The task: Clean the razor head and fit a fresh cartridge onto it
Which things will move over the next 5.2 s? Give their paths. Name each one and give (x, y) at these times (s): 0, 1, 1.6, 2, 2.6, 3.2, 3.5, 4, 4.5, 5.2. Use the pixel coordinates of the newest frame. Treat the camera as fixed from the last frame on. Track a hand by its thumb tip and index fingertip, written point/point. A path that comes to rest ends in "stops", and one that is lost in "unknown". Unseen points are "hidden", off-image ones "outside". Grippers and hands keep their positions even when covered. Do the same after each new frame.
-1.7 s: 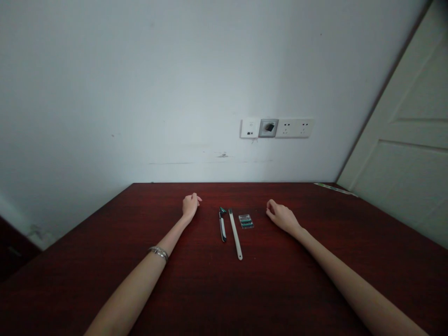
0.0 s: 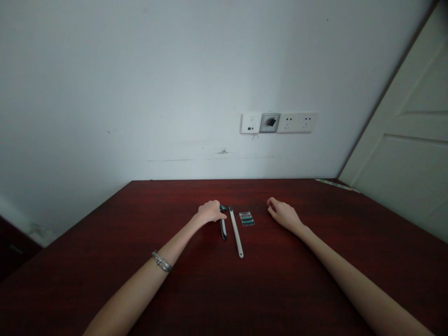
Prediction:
grey and black razor handle: (223, 224) (227, 211) (236, 208) (240, 213) (239, 223) (229, 232) (228, 237) (228, 239) (228, 234) (226, 228)
dark razor cartridge: (223, 207) (230, 190) (229, 187) (232, 192) (230, 200) (223, 210) (220, 218) (219, 222) (220, 219) (219, 214)
left hand: (225, 218)/(218, 221) (234, 204)/(223, 209) (235, 199)/(236, 203) (239, 204)/(237, 210) (203, 184)/(209, 191) (194, 182)/(200, 188) (193, 183)/(199, 189) (193, 183)/(200, 190) stops
right hand: (270, 207)/(269, 207) (268, 204)/(267, 203) (245, 198)/(240, 206) (245, 198)/(235, 208) (238, 200)/(231, 214) (228, 210)/(223, 223) (225, 215)/(223, 227) (222, 220)/(223, 229) (224, 217)/(225, 225) (222, 212)/(223, 218)

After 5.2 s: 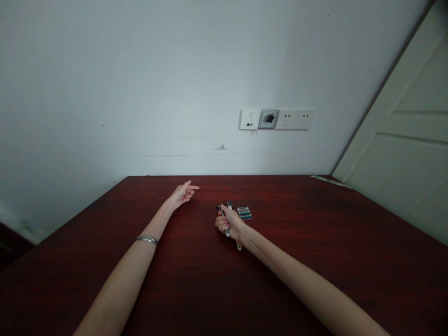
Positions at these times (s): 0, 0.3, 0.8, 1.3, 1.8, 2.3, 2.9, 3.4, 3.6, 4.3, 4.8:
grey and black razor handle: (225, 222) (225, 222) (225, 223) (232, 202) (231, 200) (237, 193) (238, 186) (232, 181) (231, 178) (230, 178) (229, 174)
white toothbrush: (234, 225) (234, 225) (234, 225) (234, 225) (234, 225) (234, 225) (234, 225) (234, 225) (234, 225) (236, 226) (264, 175)
left hand: (192, 182)/(198, 188) (191, 182)/(198, 188) (191, 182)/(198, 188) (191, 182)/(198, 189) (194, 183)/(199, 190) (215, 190)/(215, 197) (244, 191)/(244, 193) (238, 184)/(237, 188) (238, 182)/(237, 185) (236, 179)/(235, 183) (234, 178)/(232, 177)
right hand: (221, 207)/(222, 213) (220, 208)/(221, 213) (220, 208)/(221, 213) (229, 188)/(226, 192) (231, 190)/(229, 192) (234, 184)/(234, 190) (236, 179)/(236, 182) (241, 196)/(247, 201) (231, 220)/(243, 228) (234, 221)/(235, 226) (260, 174)/(259, 182)

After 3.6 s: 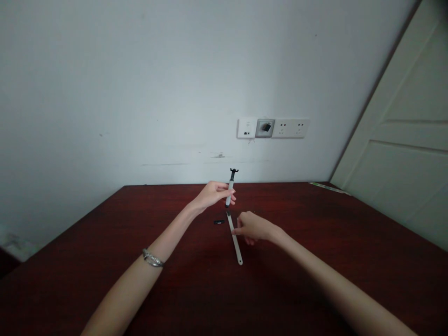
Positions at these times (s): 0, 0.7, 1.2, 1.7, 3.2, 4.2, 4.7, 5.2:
white toothbrush: (234, 238) (237, 238) (263, 185) (261, 179) (262, 188) (265, 191) (270, 184) (267, 177)
left hand: (237, 192)/(236, 196) (235, 189)/(235, 193) (234, 188)/(231, 187) (230, 194)/(231, 194) (231, 196)/(232, 198) (234, 198)/(235, 199) (231, 193)/(231, 194) (231, 189)/(231, 189)
right hand: (232, 232)/(244, 240) (234, 233)/(236, 238) (260, 184)/(259, 192) (258, 177)/(262, 191) (260, 190)/(272, 203) (265, 193)/(271, 203) (265, 184)/(272, 196) (263, 175)/(273, 191)

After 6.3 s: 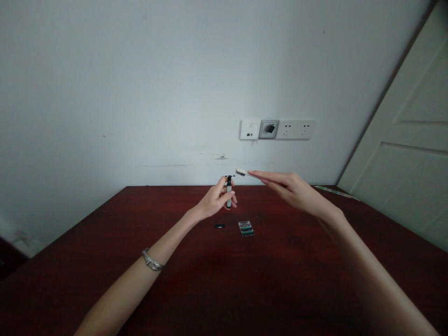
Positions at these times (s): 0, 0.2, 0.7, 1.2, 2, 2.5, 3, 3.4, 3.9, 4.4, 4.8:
grey and black razor handle: (229, 191) (228, 192) (230, 193) (229, 194) (229, 190) (228, 190) (229, 191) (229, 191) (230, 190) (231, 194) (239, 200)
white toothbrush: (265, 180) (266, 182) (259, 187) (259, 189) (262, 184) (259, 186) (261, 186) (263, 185) (262, 187) (272, 178) (257, 184)
left hand: (235, 192)/(233, 188) (234, 190)/(232, 190) (234, 193)/(233, 196) (236, 193)/(234, 199) (231, 192)/(231, 196) (232, 193)/(230, 196) (232, 192)/(231, 195) (233, 193)/(231, 196) (232, 192)/(231, 196) (237, 186)/(234, 189) (247, 191)/(243, 193)
right hand: (265, 184)/(249, 173) (266, 186)/(251, 175) (260, 191)/(245, 181) (258, 195)/(243, 187) (264, 189)/(249, 180) (262, 190)/(247, 182) (263, 190)/(248, 182) (265, 190)/(250, 182) (264, 191)/(249, 183) (274, 183)/(258, 174) (261, 185)/(245, 176)

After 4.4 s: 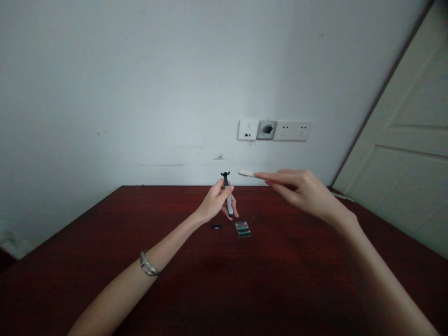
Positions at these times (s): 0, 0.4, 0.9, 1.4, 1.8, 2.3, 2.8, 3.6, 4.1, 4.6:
grey and black razor handle: (228, 195) (237, 201) (233, 198) (232, 195) (234, 198) (232, 198) (234, 198) (228, 194) stops
white toothbrush: (270, 179) (255, 185) (261, 181) (264, 179) (262, 178) (265, 178) (261, 182) (266, 179) stops
left hand: (235, 187)/(231, 189) (245, 192)/(241, 194) (241, 187)/(238, 192) (241, 187)/(236, 189) (243, 191)/(239, 193) (242, 191)/(237, 192) (242, 192)/(239, 193) (236, 189)/(232, 190) stops
right hand: (272, 184)/(256, 175) (259, 186)/(243, 176) (264, 183)/(249, 174) (264, 181)/(251, 173) (263, 182)/(250, 173) (264, 182)/(252, 174) (260, 186)/(247, 178) (268, 182)/(254, 174) (266, 182)/(251, 173) (267, 180)/(254, 171)

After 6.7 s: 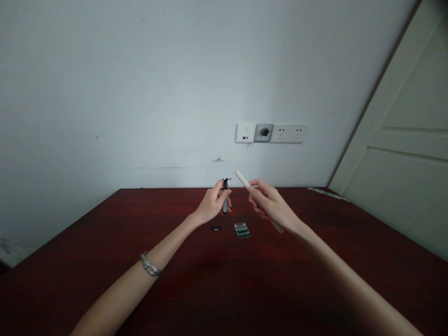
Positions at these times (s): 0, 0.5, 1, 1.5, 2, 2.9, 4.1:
white toothbrush: (257, 199) (247, 210) (243, 210) (241, 209) (239, 207) (241, 210) (235, 215)
right hand: (247, 189)/(247, 193) (240, 200)/(236, 207) (238, 202)/(233, 209) (237, 200)/(233, 208) (236, 200)/(231, 206) (236, 200)/(233, 207) (232, 205)/(228, 210)

